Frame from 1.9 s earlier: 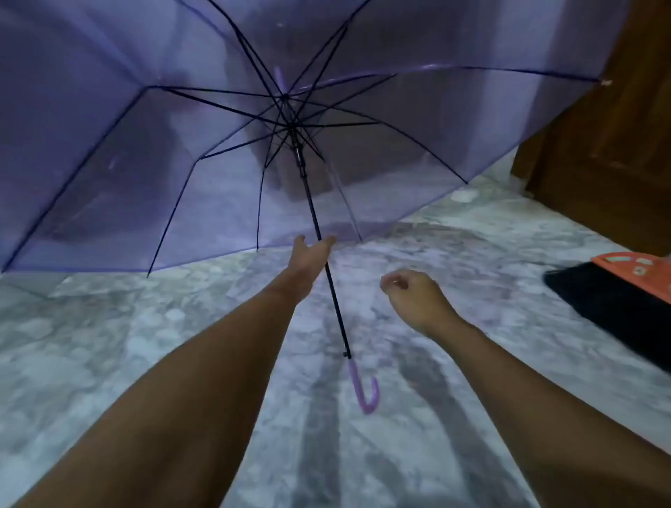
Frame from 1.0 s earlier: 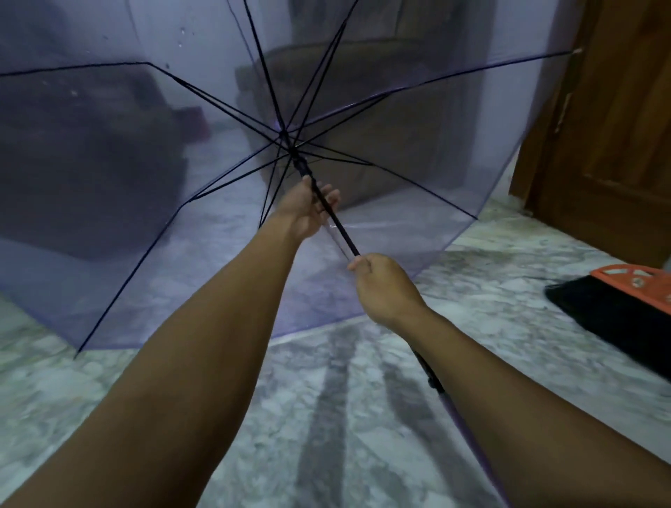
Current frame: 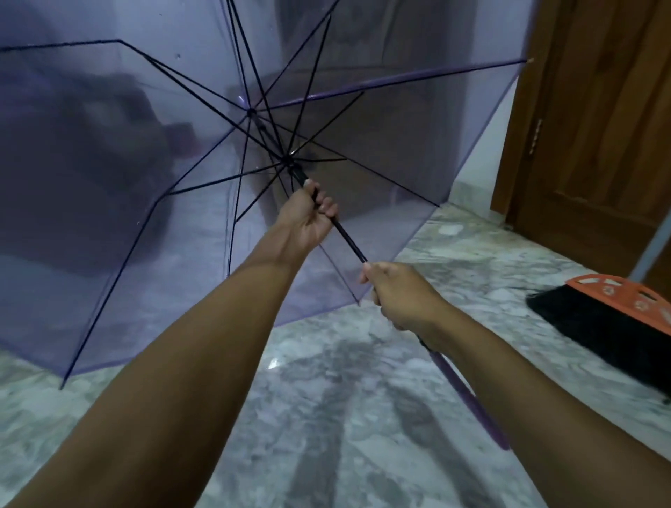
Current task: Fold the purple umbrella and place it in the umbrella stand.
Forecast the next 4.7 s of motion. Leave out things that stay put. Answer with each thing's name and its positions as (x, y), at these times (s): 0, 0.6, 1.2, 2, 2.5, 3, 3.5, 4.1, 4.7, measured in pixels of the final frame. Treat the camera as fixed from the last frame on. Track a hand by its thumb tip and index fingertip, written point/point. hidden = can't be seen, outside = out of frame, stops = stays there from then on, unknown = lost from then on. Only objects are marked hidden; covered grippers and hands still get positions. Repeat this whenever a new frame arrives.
purple umbrella: (291, 168) (271, 149) (349, 126) (374, 141) (372, 136) (362, 129) (373, 139) (397, 152) outside
left hand: (314, 184)/(319, 191) (293, 166)/(296, 172) (370, 173)/(382, 184) (405, 203)/(420, 210) (391, 195)/(406, 201) (397, 187)/(410, 194) (403, 195)/(418, 201) (381, 166)/(391, 116) outside
right hand: (366, 260)/(361, 285) (360, 282)/(373, 308) (391, 205)/(381, 238) (404, 211)/(397, 243) (404, 210)/(393, 236) (405, 199)/(395, 229) (407, 205)/(397, 229) (467, 179)/(485, 224) outside

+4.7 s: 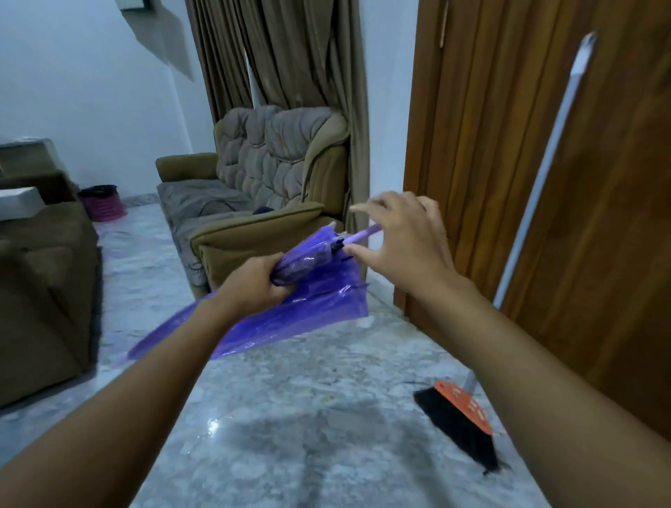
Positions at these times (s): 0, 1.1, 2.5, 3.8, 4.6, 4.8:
purple umbrella: (281, 293) outside outside outside outside outside
left hand: (292, 284)/(287, 277) outside outside outside outside outside
right hand: (345, 245)/(353, 213) outside outside outside outside outside

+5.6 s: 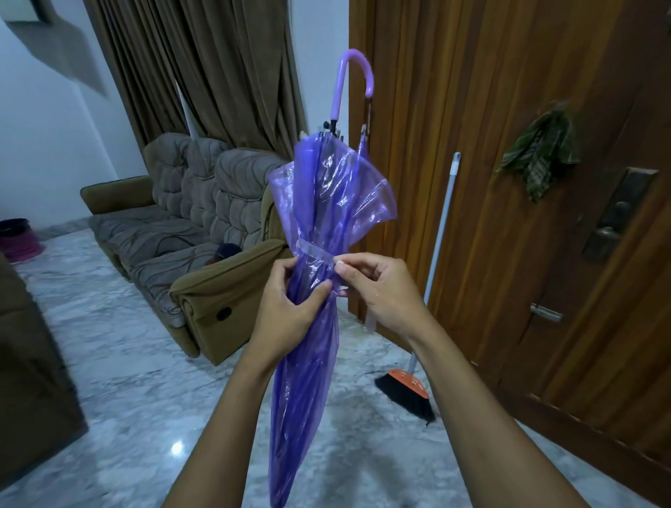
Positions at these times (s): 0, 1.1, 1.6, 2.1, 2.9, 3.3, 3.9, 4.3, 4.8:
left hand: (330, 284)/(311, 264) (329, 289)/(306, 255) (330, 286)/(302, 256) (320, 287)/(295, 255) (317, 286)/(296, 256) (326, 292)/(298, 259) (320, 291)/(299, 254) (322, 300)/(301, 261) (323, 291)/(294, 247)
right hand: (339, 267)/(332, 263) (324, 280)/(330, 266) (334, 274)/(331, 267) (343, 272)/(335, 277) (337, 262)/(336, 290) (325, 251)/(329, 249) (342, 269)/(348, 270) (330, 233)/(332, 237) (337, 277)/(332, 266)

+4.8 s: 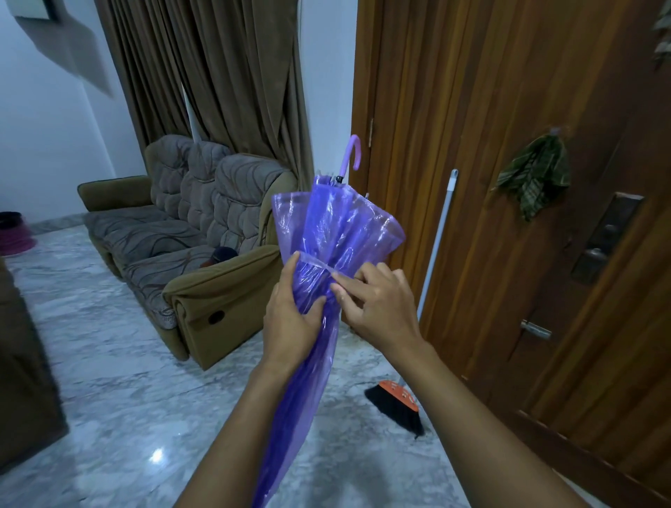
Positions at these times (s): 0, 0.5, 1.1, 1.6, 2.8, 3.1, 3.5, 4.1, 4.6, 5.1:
purple umbrella: (315, 293) (322, 307) (318, 304) (317, 299) (329, 288) (326, 298) (320, 303) (414, 297) (546, 306) outside
left hand: (323, 297)/(296, 252) (320, 287)/(305, 255) (305, 280)/(307, 255) (319, 294)/(309, 262) (325, 233)/(330, 243) (352, 261)/(333, 266) (315, 245)/(320, 259) (410, 249)/(421, 262) (553, 323)/(559, 279) outside
right hand: (337, 283)/(333, 272) (348, 277)/(346, 281) (333, 268)/(334, 272) (337, 265)/(334, 269) (344, 272)/(357, 283) (339, 279)/(343, 292) (334, 282)/(342, 292) (429, 286)/(438, 295) (564, 288)/(564, 288) outside

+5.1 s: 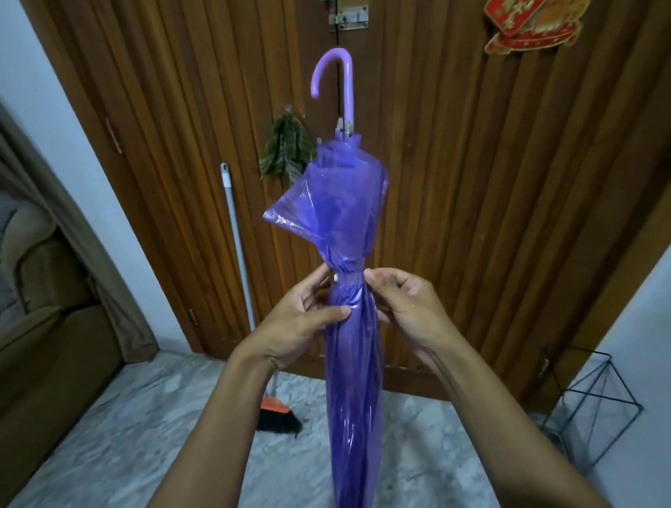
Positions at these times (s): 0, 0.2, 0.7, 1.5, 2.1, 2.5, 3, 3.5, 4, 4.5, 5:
purple umbrella: (350, 293) (387, 273) (399, 244) (404, 263) (385, 257) (382, 267) (375, 260) (385, 253) (385, 255) (388, 266) (404, 273)
left hand: (353, 310)/(351, 260) (379, 290)/(374, 256) (410, 269)/(411, 232) (390, 264)/(401, 240) (394, 277)/(388, 240) (387, 279)/(389, 247) (387, 278)/(387, 236) (390, 272)/(381, 227) (400, 271)/(389, 233) (398, 278)/(397, 242) (413, 278)/(411, 248)
right hand: (364, 273)/(358, 277) (401, 259)/(399, 260) (413, 244)/(410, 243) (418, 244)/(418, 245) (406, 251)/(403, 250) (399, 252)/(397, 255) (392, 246)/(392, 241) (408, 236)/(398, 233) (405, 239)/(400, 237) (409, 246)/(393, 242) (420, 253)/(421, 249)

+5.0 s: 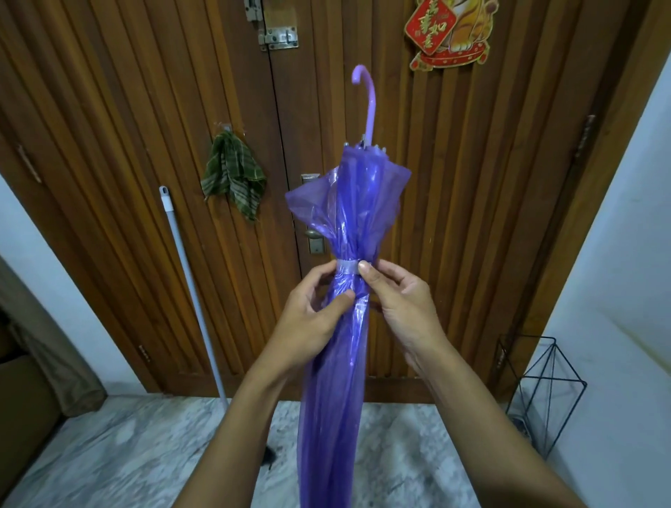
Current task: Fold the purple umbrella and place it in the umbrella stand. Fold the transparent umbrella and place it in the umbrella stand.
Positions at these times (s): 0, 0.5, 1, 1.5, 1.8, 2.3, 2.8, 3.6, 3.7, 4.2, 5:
purple umbrella: (347, 288) (397, 267) (451, 247) (554, 235) (583, 224) (564, 279) (541, 344) (540, 354) (539, 352) (545, 326) (523, 290)
left hand: (355, 293)/(351, 263) (395, 303)/(388, 261) (457, 271)/(452, 243) (546, 224)/(539, 199) (582, 211)/(577, 194) (564, 271)/(556, 258) (542, 337)/(536, 329) (539, 346)/(535, 340) (539, 344)/(534, 337) (536, 320)/(531, 319) (328, 272)/(332, 271)
right hand: (360, 267)/(363, 262) (393, 250)/(402, 246) (451, 222)/(478, 215) (559, 224)/(579, 219) (583, 224)/(598, 221) (558, 286)/(574, 281) (539, 345)/(546, 346) (538, 357)/(543, 359) (538, 357)/(545, 358) (554, 314)/(558, 315) (342, 261)/(337, 261)

